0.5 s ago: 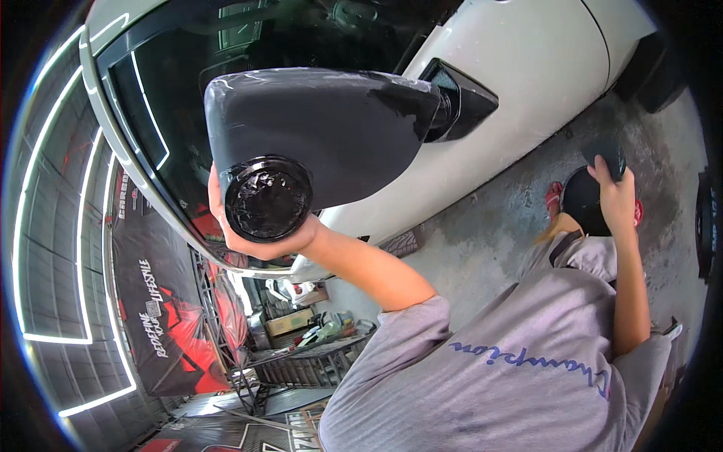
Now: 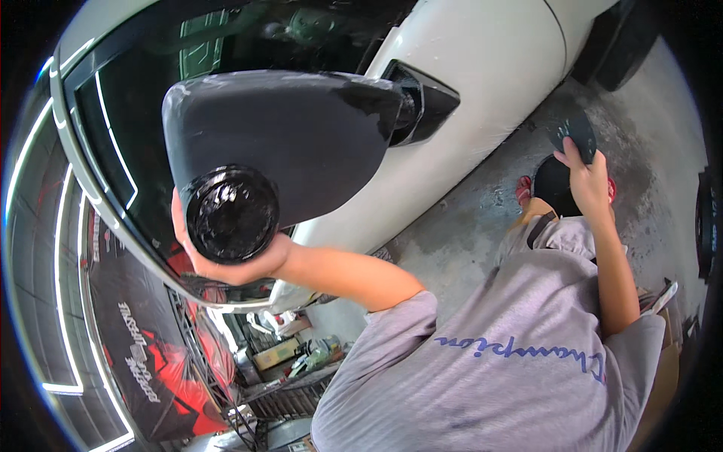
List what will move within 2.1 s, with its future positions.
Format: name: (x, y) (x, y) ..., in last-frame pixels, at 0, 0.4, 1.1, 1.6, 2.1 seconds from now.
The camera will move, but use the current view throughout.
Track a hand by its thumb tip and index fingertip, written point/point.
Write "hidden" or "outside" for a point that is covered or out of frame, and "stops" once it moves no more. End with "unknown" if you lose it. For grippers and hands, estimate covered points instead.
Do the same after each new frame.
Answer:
flat dark squeegee card: (575, 134) (562, 142) (576, 140) (601, 151) outside
left hand: (209, 241)/(182, 204) (227, 273)/(190, 272) (205, 292)/(180, 274) (199, 246)/(199, 231) (233, 272)/(213, 264)
right hand: (566, 137)/(561, 134) (552, 145)/(547, 150) (567, 141)/(567, 146) (592, 150)/(591, 142) (262, 62)/outside

